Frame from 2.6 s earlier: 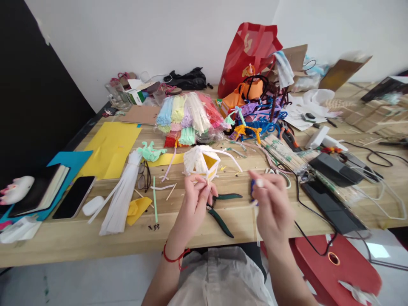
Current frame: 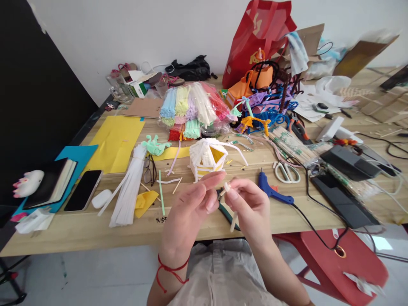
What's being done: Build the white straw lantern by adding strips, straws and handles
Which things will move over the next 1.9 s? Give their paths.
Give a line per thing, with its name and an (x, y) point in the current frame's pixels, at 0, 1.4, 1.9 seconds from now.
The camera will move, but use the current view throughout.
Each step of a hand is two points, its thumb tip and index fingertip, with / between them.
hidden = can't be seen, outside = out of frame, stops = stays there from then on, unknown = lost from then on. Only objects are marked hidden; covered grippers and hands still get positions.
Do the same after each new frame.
short white strip: (227, 188) (222, 180) (220, 182)
left hand: (203, 185)/(218, 178) (219, 184)/(218, 184) (217, 186)/(216, 186)
right hand: (227, 192)/(227, 189) (223, 183)/(223, 178) (221, 189)/(217, 179)

